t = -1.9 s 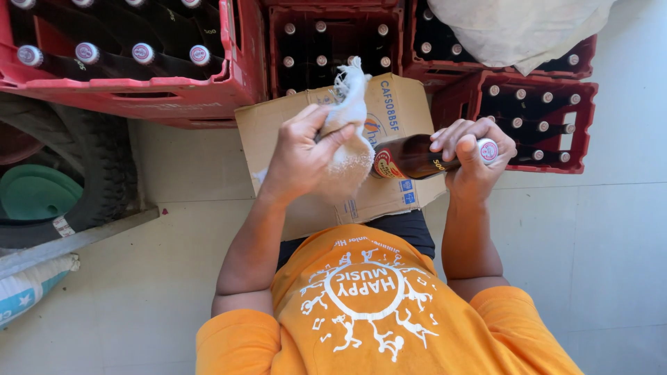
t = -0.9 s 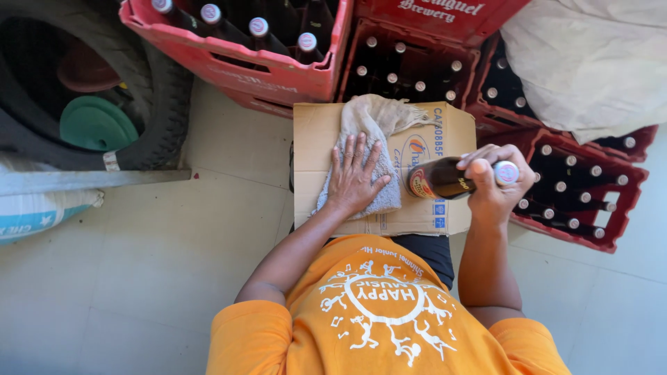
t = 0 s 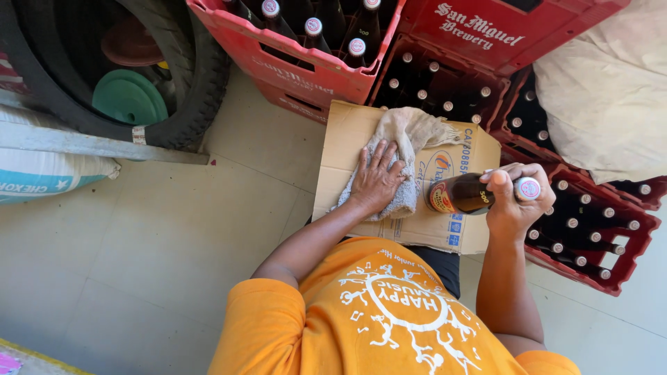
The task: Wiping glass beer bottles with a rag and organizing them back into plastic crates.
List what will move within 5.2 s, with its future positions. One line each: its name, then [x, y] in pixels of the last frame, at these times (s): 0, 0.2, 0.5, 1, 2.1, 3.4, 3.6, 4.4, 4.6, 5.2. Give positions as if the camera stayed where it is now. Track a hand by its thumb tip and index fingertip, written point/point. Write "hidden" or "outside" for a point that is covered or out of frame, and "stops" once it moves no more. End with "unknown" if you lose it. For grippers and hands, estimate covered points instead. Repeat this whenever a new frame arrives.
grey cloth rag: [401, 156] [402, 154] [406, 156] [405, 157] [502, 205] [488, 232] [469, 237] [430, 227] [425, 192] [444, 213]
brown glass beer bottle: [469, 194] [473, 191] [480, 190] [484, 191] [524, 217] [518, 228] [505, 233] [458, 213] [476, 207] [486, 206]
left hand: [404, 177]/[398, 168] [405, 176]/[398, 167] [407, 176]/[402, 165] [408, 177]/[402, 165] [495, 239]/[520, 185] [491, 252]/[497, 223] [467, 265]/[487, 231] [427, 248]/[437, 201] [418, 184]/[418, 165] [453, 248]/[451, 188]
right hand: [497, 173]/[510, 182] [511, 163]/[521, 172] [507, 160]/[512, 175] [501, 169]/[510, 181] [514, 209]/[511, 210] [559, 255]/[521, 225] [577, 295]/[529, 251] [456, 206]/[469, 205] [482, 204]/[478, 199] [512, 184]/[508, 196]

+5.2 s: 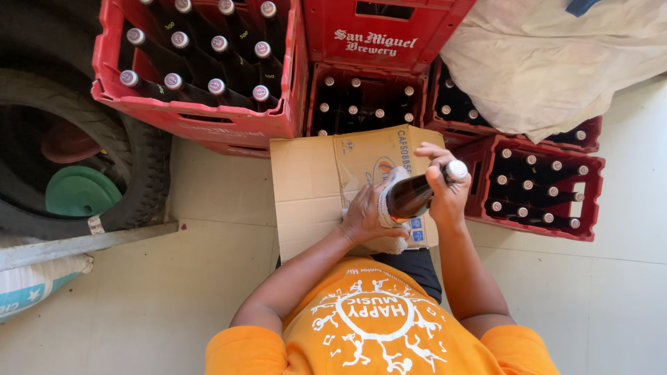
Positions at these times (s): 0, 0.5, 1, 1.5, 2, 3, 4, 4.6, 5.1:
grey cloth rag: [388, 208] [376, 207] [380, 198] [380, 198] [456, 160] [419, 178] [410, 170] [369, 173] [408, 173]
brown glass beer bottle: [415, 194] [451, 193] [453, 207] [337, 184] [333, 164] [373, 178] [376, 181] [373, 196] [386, 191]
left hand: [407, 238]/[389, 182] [389, 216]/[376, 185] [459, 242]/[465, 182] [348, 188]/[325, 178] [296, 142]/[295, 149] [355, 167]/[345, 167] [339, 159]/[340, 170] [386, 191]/[370, 202] [361, 176]/[353, 184]
right hand: [428, 168]/[432, 178] [511, 187]/[496, 180] [436, 219]/[457, 202] [420, 179]/[450, 129] [463, 179]/[482, 175] [426, 175]/[423, 168] [429, 176]/[430, 159] [392, 172]/[379, 165] [430, 187]/[420, 173]

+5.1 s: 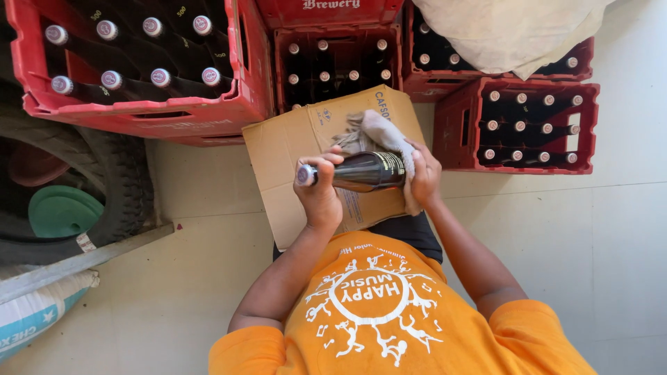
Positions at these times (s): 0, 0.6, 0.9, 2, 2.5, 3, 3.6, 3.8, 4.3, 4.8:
grey cloth rag: [391, 144] [336, 160] [361, 162] [375, 153] stops
brown glass beer bottle: [360, 172] [351, 188] [361, 193] [342, 39] [348, 47] [340, 77] [339, 79] [341, 71] [350, 43] [350, 43]
left hand: [330, 161]/[326, 169] [358, 189]/[346, 199] [359, 214]/[346, 222] outside/[337, 4] [358, 34]/[355, 22] [354, 73]/[346, 57] [340, 74]/[342, 66] [339, 77]/[340, 72] [387, 43]/[396, 50] [344, 239]/[354, 231]
right hand: [415, 155]/[404, 142] [363, 154]/[349, 158] [376, 145]/[371, 153] [356, 169]/[369, 153] [358, 167]/[369, 153] [355, 171]/[366, 155] [355, 173]/[365, 158] [356, 173]/[365, 158] [355, 171]/[365, 155] [355, 168]/[365, 151]

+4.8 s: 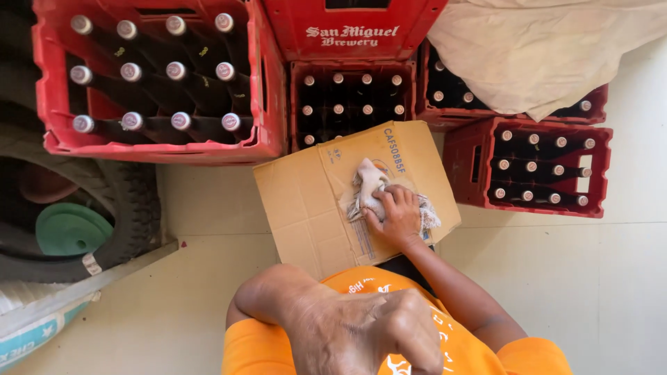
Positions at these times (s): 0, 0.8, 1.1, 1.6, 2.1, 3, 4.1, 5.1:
grey cloth rag: [380, 195] [380, 195] [380, 195] [384, 188] [381, 186] [369, 176] [386, 170] [382, 157]
left hand: [374, 370]/[382, 358] [331, 317]/[334, 312] outside [325, 358]/[317, 353] [354, 188]/[346, 184] [365, 158]/[364, 150] [378, 178]/[366, 168] [361, 164]/[351, 160]
right hand: [364, 211]/[374, 195] [367, 209]/[376, 195] [367, 211]/[376, 197] [408, 179]/[401, 164] [386, 175]/[382, 161] [380, 190]/[381, 167] [379, 173]/[388, 138] [414, 151]/[419, 133]

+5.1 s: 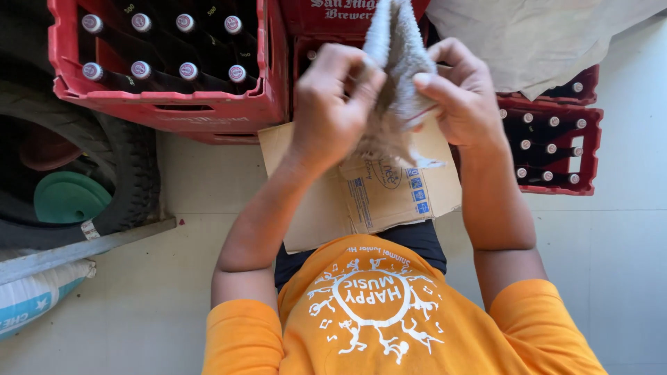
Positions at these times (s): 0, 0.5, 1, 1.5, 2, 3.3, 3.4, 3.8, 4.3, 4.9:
grey cloth rag: [394, 83] [370, 90] [410, 108] [369, 162] [359, 151] [359, 151] [359, 151] [359, 151] [358, 146] [338, 130]
brown glass beer bottle: [395, 62] [395, 62] [395, 62] [395, 62] [395, 62] [399, 86] [398, 84] [405, 55] [445, 79] [432, 149]
left hand: [377, 77]/[369, 70] [376, 81]/[372, 61] [343, 158]/[344, 138] [333, 163]/[328, 129] [397, 208]/[389, 161] [294, 86]/[256, 38] [294, 86]/[255, 38] [294, 79]/[255, 29] [370, 180]/[366, 178] [315, 146]/[314, 137]
right hand: [423, 80]/[428, 64] [412, 80]/[443, 42] [443, 147]/[472, 120] [405, 154]/[412, 138] [419, 143]/[423, 151] [394, 88]/[400, 75] [393, 86]/[399, 75] [418, 48]/[433, 38] [478, 56]/[491, 39] [454, 146]/[464, 128]

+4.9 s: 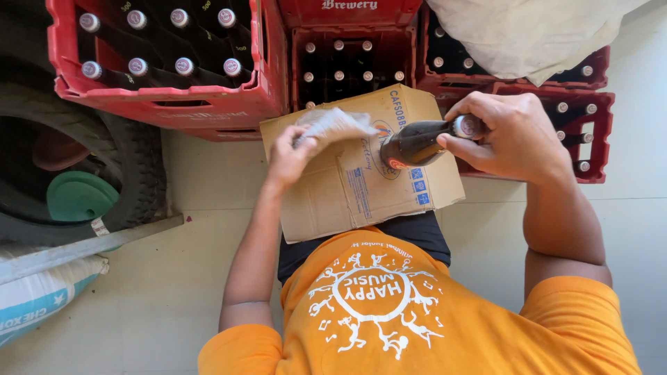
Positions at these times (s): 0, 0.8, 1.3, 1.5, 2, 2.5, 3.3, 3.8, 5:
grey cloth rag: [333, 127] [419, 106] [435, 115] [410, 128] [402, 140] [415, 142] [393, 139] [395, 168] [382, 138]
brown glass beer bottle: [422, 143] [428, 149] [430, 148] [425, 147] [433, 138] [431, 145] [418, 145] [423, 178] [428, 133]
left hand: [311, 143]/[310, 135] [429, 139]/[425, 127] [434, 136]/[427, 126] [406, 145]/[407, 137] [405, 151]/[420, 145] [438, 177]/[406, 120] [435, 158]/[414, 110] [422, 194]/[436, 154] [430, 160]/[404, 114]
right hand: [444, 140]/[453, 121] [394, 146]/[413, 150] [407, 150]/[421, 141] [423, 149]/[423, 128] [433, 138]/[430, 121] [428, 151]/[426, 131] [404, 159]/[412, 121] [398, 189]/[433, 160] [412, 120]/[428, 116]

